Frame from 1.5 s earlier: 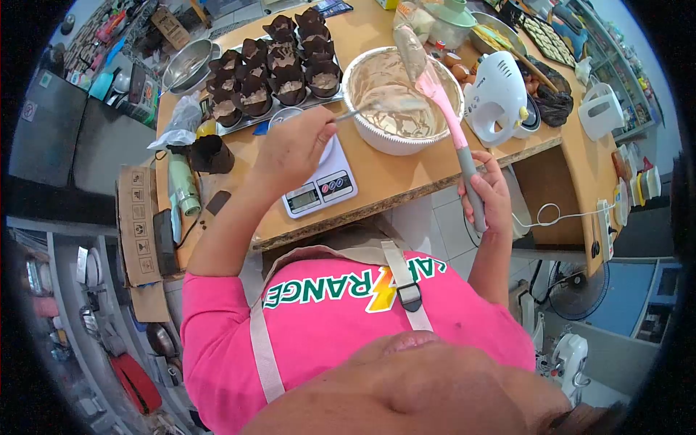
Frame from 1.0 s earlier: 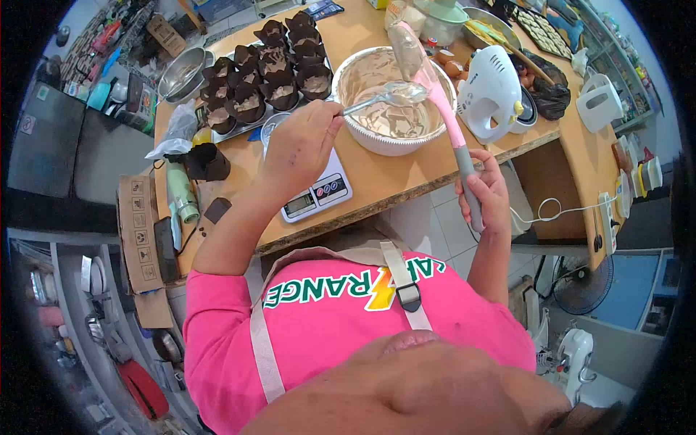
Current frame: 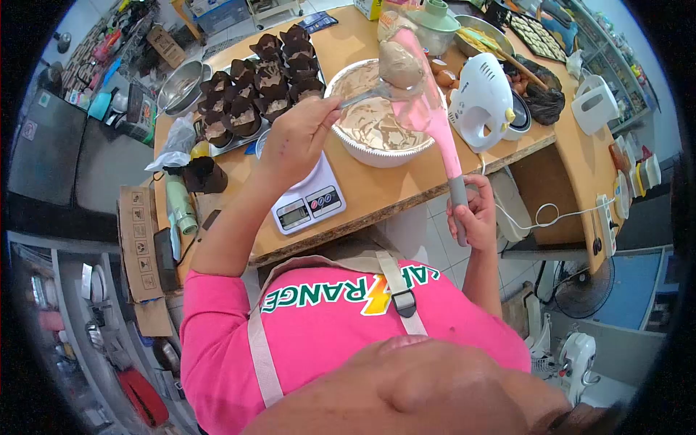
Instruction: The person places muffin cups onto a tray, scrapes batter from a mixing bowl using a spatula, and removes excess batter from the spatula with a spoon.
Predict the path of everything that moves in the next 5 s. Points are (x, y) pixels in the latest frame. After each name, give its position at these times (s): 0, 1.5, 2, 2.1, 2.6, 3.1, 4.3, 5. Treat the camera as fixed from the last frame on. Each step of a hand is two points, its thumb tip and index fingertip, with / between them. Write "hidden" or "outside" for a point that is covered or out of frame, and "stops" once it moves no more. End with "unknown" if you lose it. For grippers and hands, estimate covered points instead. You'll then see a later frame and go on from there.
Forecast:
pink spatula with grey handle: (444, 135) (458, 131) (438, 130) (437, 130) (426, 139) (419, 144) (415, 142) (434, 135)
metal spoon: (365, 95) (339, 21) (334, 41) (331, 42) (339, 57) (345, 66) (334, 83) (329, 88)
left hand: (335, 110)/(338, 97) (312, 41)/(308, 28) (305, 61)/(303, 51) (304, 64)/(302, 53) (317, 79)/(315, 68) (324, 91)/(324, 80) (313, 100)/(318, 84) (305, 99)/(308, 88)
right hand: (456, 203)/(463, 174) (466, 195)/(474, 170) (452, 192)/(459, 167) (452, 191)/(458, 167) (440, 194)/(446, 171) (434, 194)/(437, 172) (440, 198)/(437, 175) (454, 189)/(449, 165)

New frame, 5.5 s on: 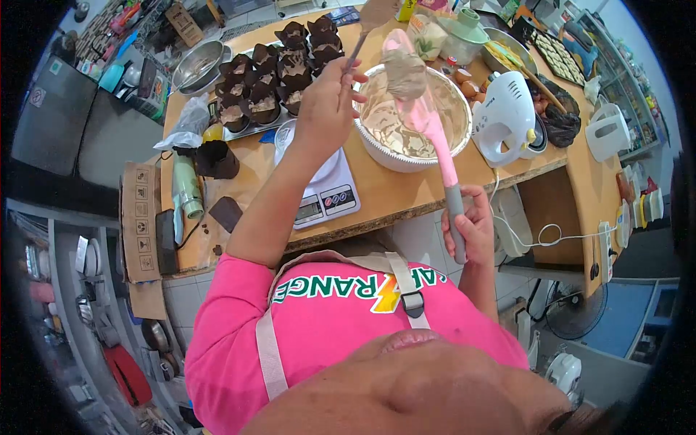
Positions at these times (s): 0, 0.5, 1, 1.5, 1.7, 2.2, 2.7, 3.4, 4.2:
pink spatula with grey handle: (442, 146) (438, 152) (437, 154) (437, 152) (437, 151) (446, 140) (500, 131) (491, 132) (485, 137)
metal spoon: (360, 41) (378, 47) (377, 48) (377, 48) (374, 49) (378, 55) (262, 90) (294, 100) (371, 94)
left hand: (350, 70)/(357, 62) (362, 84)/(371, 62) (357, 84)/(368, 61) (351, 89)/(366, 61) (353, 87)/(365, 65) (358, 95)/(364, 77) (259, 113)/(256, 89) (278, 110)/(279, 91) (347, 89)/(361, 79)
right hand: (458, 213)/(460, 184) (456, 221)/(457, 189) (454, 224)/(456, 193) (456, 223)/(456, 192) (451, 222)/(454, 190) (453, 215)/(462, 185) (501, 193)/(511, 165) (485, 182)/(499, 158) (484, 191)/(498, 165)

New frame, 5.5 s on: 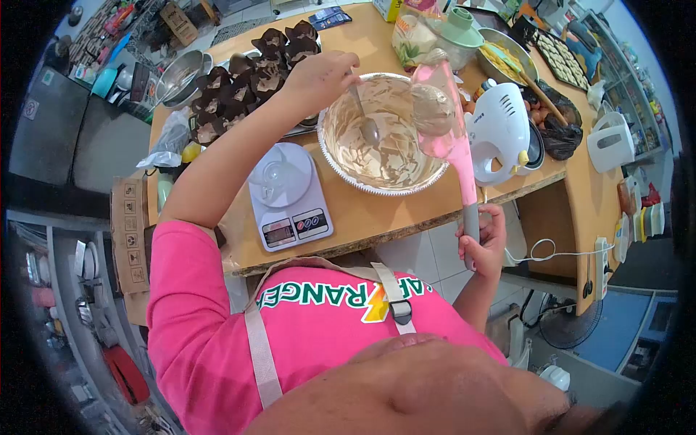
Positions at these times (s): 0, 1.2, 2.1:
pink spatula with grey handle: (462, 161) (418, 166) (444, 193)
metal spoon: (359, 107) (345, 113) (345, 113)
left hand: (356, 76)/(350, 63) (112, 288)/(95, 313) (171, 271)/(148, 278)
right hand: (459, 235)/(479, 204) (417, 217)/(433, 175) (475, 240)/(479, 211)

